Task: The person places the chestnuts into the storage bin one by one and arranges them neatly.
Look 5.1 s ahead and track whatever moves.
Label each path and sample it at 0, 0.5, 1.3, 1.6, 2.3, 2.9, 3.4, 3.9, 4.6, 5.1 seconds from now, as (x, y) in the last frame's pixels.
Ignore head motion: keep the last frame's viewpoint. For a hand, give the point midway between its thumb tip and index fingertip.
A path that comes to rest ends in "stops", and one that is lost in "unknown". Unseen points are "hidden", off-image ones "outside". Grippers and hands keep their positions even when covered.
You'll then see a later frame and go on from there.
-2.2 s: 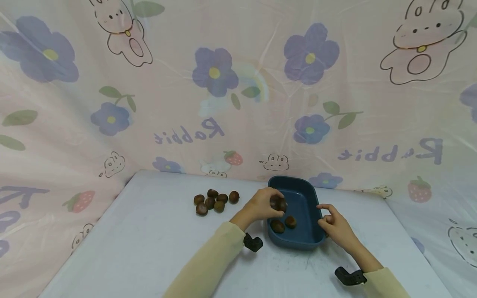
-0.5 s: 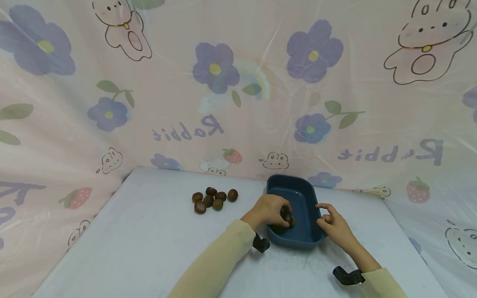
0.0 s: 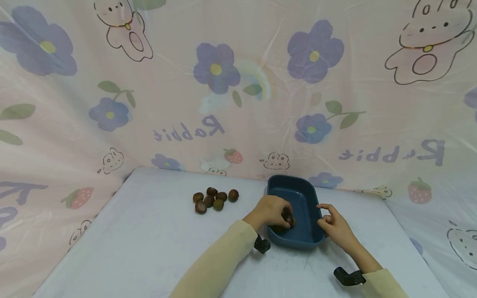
left hand: (294, 222) (294, 221) (295, 218) (291, 214) (281, 209) (271, 206) (258, 206) (246, 209) (233, 206) (228, 206)

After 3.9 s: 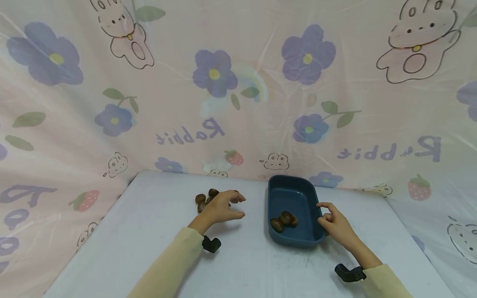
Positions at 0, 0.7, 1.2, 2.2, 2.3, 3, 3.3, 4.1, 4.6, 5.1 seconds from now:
brown chestnut: (220, 205) (220, 205) (221, 204) (220, 204) (220, 204) (221, 202) (225, 202) (239, 200) (250, 202) (264, 205)
left hand: (246, 208) (234, 206) (229, 206) (224, 207) (224, 207) (227, 205) (230, 204) (244, 201) (254, 203) (269, 207)

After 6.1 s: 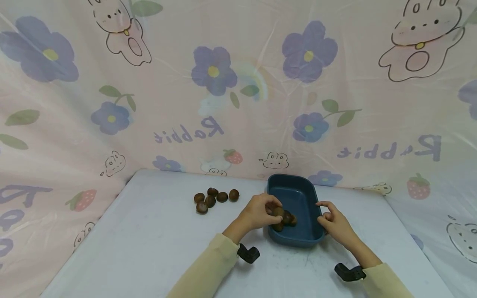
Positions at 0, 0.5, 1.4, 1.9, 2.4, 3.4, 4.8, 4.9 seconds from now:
brown chestnut: (278, 213) (285, 218) (288, 223) (289, 224) stops
left hand: (285, 215) (291, 221) (294, 227) (294, 227) (295, 227) (297, 217) (254, 203) (252, 202)

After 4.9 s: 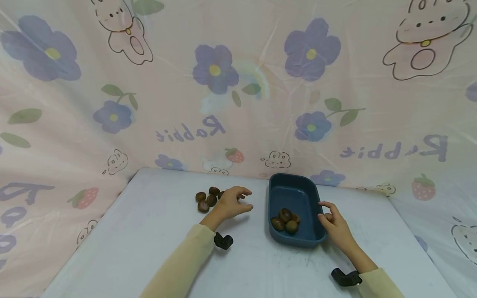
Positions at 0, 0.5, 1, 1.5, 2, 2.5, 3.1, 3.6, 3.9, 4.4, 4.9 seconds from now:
brown chestnut: (235, 194) (235, 194) (235, 194) (236, 193) (234, 192) (237, 193) (245, 201) (256, 202) (268, 204) (281, 212) (284, 215)
left hand: (254, 201) (246, 195) (244, 195) (241, 195) (240, 196) (243, 196) (250, 203) (260, 205) (273, 206) (288, 216) (290, 219)

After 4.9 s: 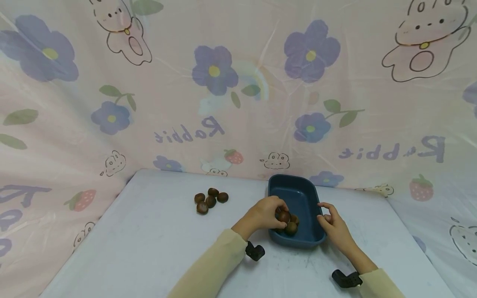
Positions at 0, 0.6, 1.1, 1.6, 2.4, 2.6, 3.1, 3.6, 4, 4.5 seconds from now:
left hand: (289, 220) (290, 220) (292, 221) (292, 220) (289, 213) (285, 210) (273, 206) (260, 205) (249, 204) (235, 206)

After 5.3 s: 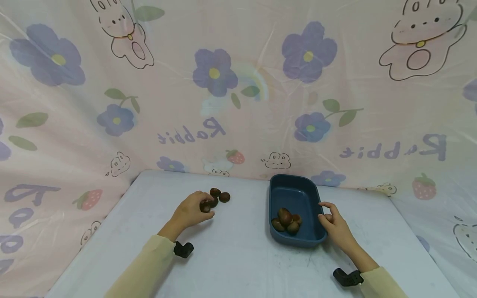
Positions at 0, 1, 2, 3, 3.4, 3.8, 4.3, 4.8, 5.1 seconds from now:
brown chestnut: (205, 207) (204, 207) (204, 208) (206, 207) (214, 208) (221, 207) (235, 206) (247, 205) (255, 206)
left hand: (215, 209) (207, 209) (207, 211) (209, 209) (217, 211) (225, 211) (238, 208) (253, 209) (260, 209)

